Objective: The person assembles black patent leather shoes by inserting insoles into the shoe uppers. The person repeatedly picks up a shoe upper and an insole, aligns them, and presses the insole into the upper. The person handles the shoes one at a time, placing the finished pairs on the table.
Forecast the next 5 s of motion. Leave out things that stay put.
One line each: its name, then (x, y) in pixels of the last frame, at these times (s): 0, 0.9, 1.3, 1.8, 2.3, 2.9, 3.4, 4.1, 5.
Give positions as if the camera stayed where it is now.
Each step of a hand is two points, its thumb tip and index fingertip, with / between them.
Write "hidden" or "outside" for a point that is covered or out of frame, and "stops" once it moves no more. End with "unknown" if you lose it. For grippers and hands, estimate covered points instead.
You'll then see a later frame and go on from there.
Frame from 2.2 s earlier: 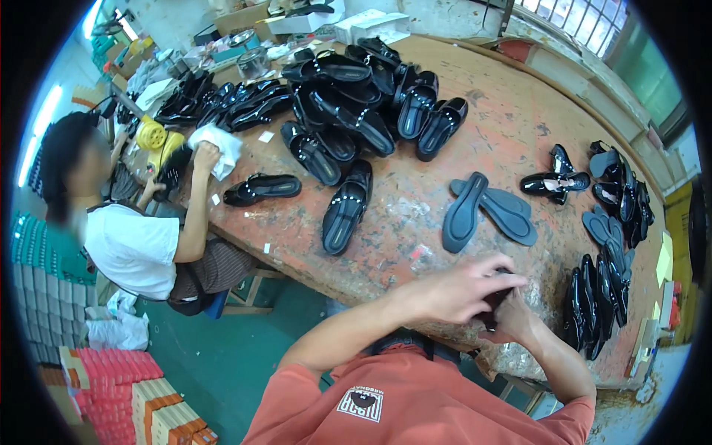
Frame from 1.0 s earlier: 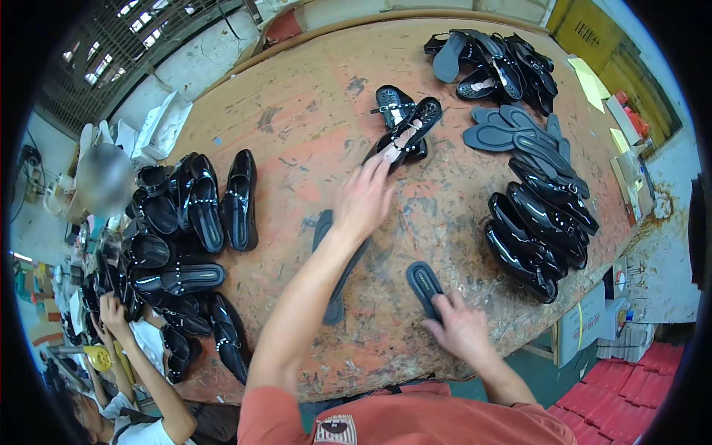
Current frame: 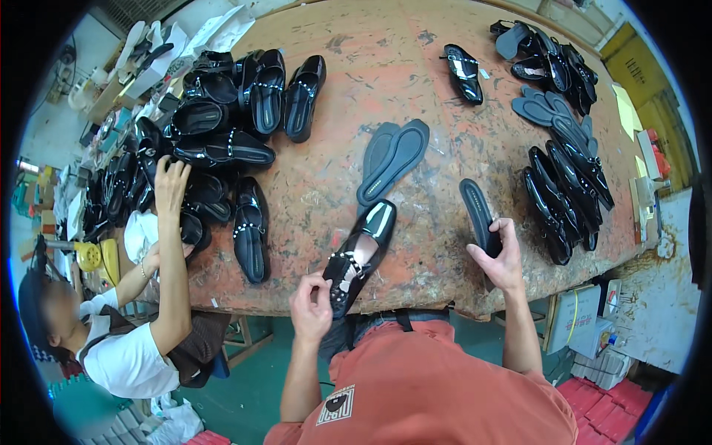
black patent studded shoe: (359, 258) (381, 274) (381, 273) (384, 271) (395, 266) (405, 261) (406, 259) (368, 247) hidden
dark grey insole: (482, 222) (378, 277) (377, 278) (385, 273) (404, 265) hidden hidden hidden hidden
dark grey insole: (395, 161) (395, 161) (395, 161) (395, 161) (395, 161) (395, 161) (395, 161) (395, 161) (397, 179)
left hand: (331, 283)/(328, 281) (361, 301)/(335, 277) (362, 300)/(336, 279) (361, 317)/(375, 290) (371, 307)/(395, 278) (387, 309)/(408, 266) (394, 299)/(404, 262) (347, 284)/(336, 260) (370, 176)/(375, 186)
right hand: (467, 248)/(489, 230) (397, 285)/(386, 279) (394, 285)/(384, 279) (414, 269)/(407, 248) (410, 276)/(413, 261) (427, 279)/(418, 223) (421, 282)/(415, 221) (440, 261)/(412, 244) (391, 200)/(386, 181)

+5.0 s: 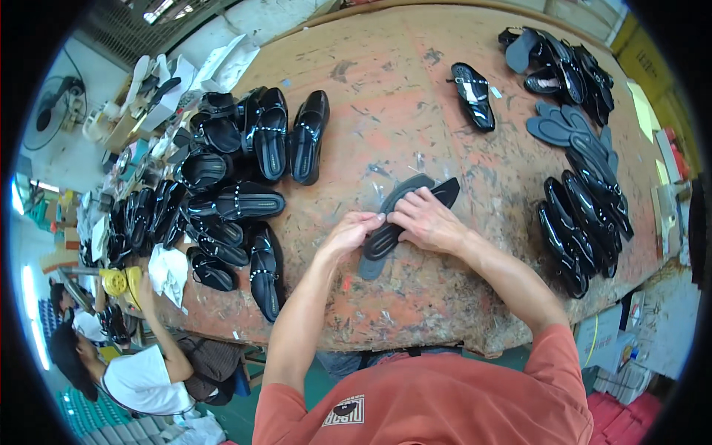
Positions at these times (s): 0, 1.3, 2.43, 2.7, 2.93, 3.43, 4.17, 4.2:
black patent studded shoe: (473, 97) (474, 87) (391, 308) (387, 306) (386, 307) (394, 308) (399, 298) (399, 296)
dark grey insole: (409, 219) (473, 131) (393, 313) (382, 313) (379, 314) (390, 312) (399, 296) (398, 292)
dark grey insole: (387, 211) (339, 195) (330, 209) stops
left hand: (383, 216)/(388, 225) (322, 210)/(314, 199) (356, 332)/(339, 311) (356, 331)/(347, 313) (356, 330)/(347, 313) (360, 314)/(344, 315) (393, 339)/(396, 307) (392, 341)/(395, 308)
right hand: (404, 240)/(397, 224) (462, 110)/(472, 104) (423, 315)/(410, 310) (403, 319)/(388, 314) (400, 319)/(388, 314) (429, 299)/(424, 277) (410, 303)/(410, 295) (411, 302)/(411, 293)

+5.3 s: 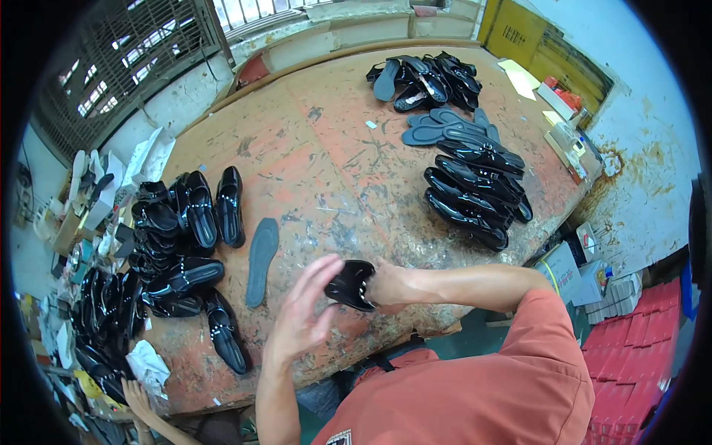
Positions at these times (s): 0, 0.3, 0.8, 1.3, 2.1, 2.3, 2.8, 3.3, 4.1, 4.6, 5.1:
black patent studded shoe: (352, 285) (331, 324) (184, 361) (202, 364) stops
stacked bunch of black shoes: (476, 197) (476, 197) (483, 202) (466, 196) (252, 300) (226, 307) (269, 292) (239, 316) hidden hidden (226, 300)
heap of black patent shoes: (428, 81) (428, 81) (428, 81) (428, 81) (428, 81) (428, 81) (428, 81) (428, 81) (428, 81) (425, 118) (316, 168)
left hand: (328, 310)/(334, 266) (311, 359)/(300, 317) (223, 384)/(203, 380) (237, 369)/(214, 371) (236, 379)/(234, 367) (223, 374)/(221, 360) (268, 355)/(266, 352) (209, 361)/(213, 360) (317, 106)/(311, 89) (424, 70)/(423, 74) (292, 157)/(305, 156)
right hand: (385, 308)/(375, 304) (413, 267)/(400, 259) (517, 177)/(515, 166) (500, 199)/(497, 186) (297, 281)/(296, 272) (277, 295)/(274, 283) (328, 264)/(309, 259) (260, 306)/(271, 287) (478, 76)/(488, 79) (460, 82)/(458, 82) (356, 174)/(362, 163)

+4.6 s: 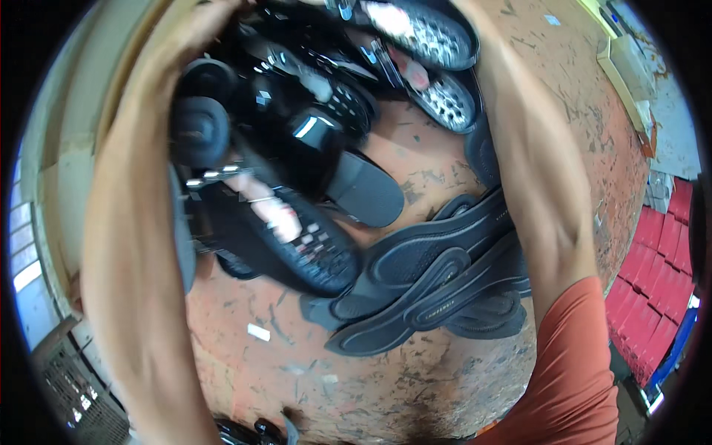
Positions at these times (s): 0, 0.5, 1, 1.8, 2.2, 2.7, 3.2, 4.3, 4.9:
heap of black patent shoes: (311, 122) (271, 393) (289, 406) stops
black patent studded shoe: hidden outside outside (364, 439) outside outside outside outside (407, 432)
dark grey insole: hidden hidden hidden hidden hidden hidden (476, 365) (452, 432) (437, 436)
black patent studded shoe: hidden hidden hidden (361, 440) (353, 443) outside hidden hidden hidden
left hand: (222, 18)/(231, 19) (245, 405)/(245, 384) outside (396, 436)/(382, 433) (391, 442)/(379, 444) outside outside outside (388, 444)/(383, 442)
right hand: outside (321, 414)/(312, 396) (314, 75)/(312, 42) (408, 418)/(423, 419) outside (455, 420)/(453, 421) (479, 366)/(452, 369) (444, 432)/(445, 432) (447, 436)/(444, 436)

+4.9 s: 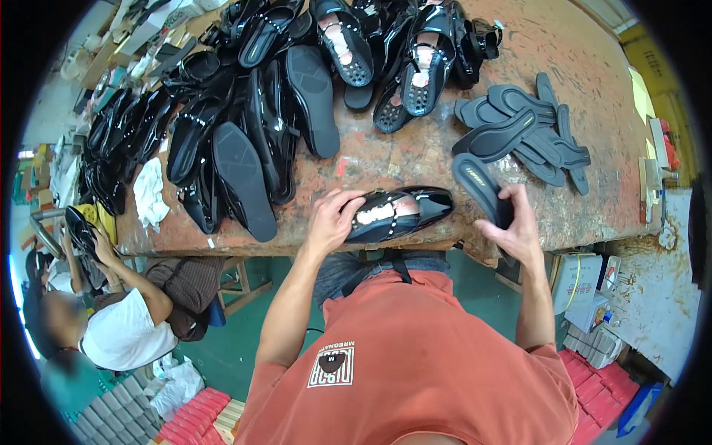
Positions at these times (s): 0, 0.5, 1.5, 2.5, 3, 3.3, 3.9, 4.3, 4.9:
black patent studded shoe: (397, 214) (390, 219) (394, 211) (409, 201) (410, 206) (413, 206) (449, 181) (354, 166) hidden
dark grey insole: (486, 198) (387, 219) (390, 212) (402, 200) hidden hidden hidden hidden hidden
dark grey insole: (495, 136) (495, 136) (495, 136) (495, 136) (495, 136) (495, 136) (495, 136) (495, 136) (507, 160)
left hand: (360, 204)/(361, 194) (340, 233)/(336, 218) (358, 224)/(347, 214) (370, 248)/(396, 227) (397, 245)/(425, 211) (402, 244)/(430, 210) (427, 210)/(447, 155) (311, 187)/(291, 164) (476, 154)/(495, 126)
right hand: (481, 222)/(501, 198) (403, 224)/(395, 211) (410, 222)/(403, 188) (415, 215)/(414, 199) (431, 230)/(428, 167) (433, 224)/(428, 167) (451, 227)/(444, 200) (466, 192)/(457, 171) (523, 143)/(530, 139)

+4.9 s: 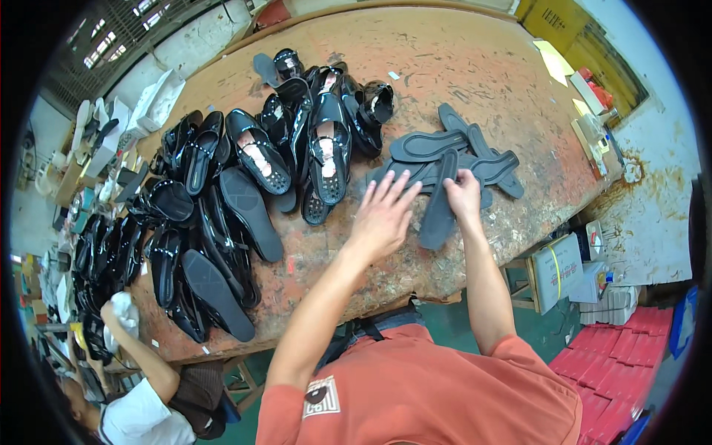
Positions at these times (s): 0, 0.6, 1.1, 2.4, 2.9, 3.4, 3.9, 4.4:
black patent studded shoe: (328, 150) (321, 213) (349, 283) (336, 289) (340, 284) (347, 275) stops
dark grey insole: (441, 200) (418, 247) (419, 241) (347, 288) (354, 278) (361, 270) (353, 275) hidden
left hand: (399, 213)/(407, 181) (292, 218)/(293, 213) (314, 279)/(314, 277) (319, 305)/(306, 307) (348, 324)/(348, 287) (339, 320)/(349, 289) (336, 321)/(353, 295) (362, 310)/(368, 272)
right hand: (447, 180)/(453, 172) (429, 269)/(433, 245) (433, 263)/(427, 240) (355, 293)/(338, 285) (365, 284)/(350, 259) (360, 283)/(350, 268) (366, 286)/(357, 272) (384, 282)/(357, 234)

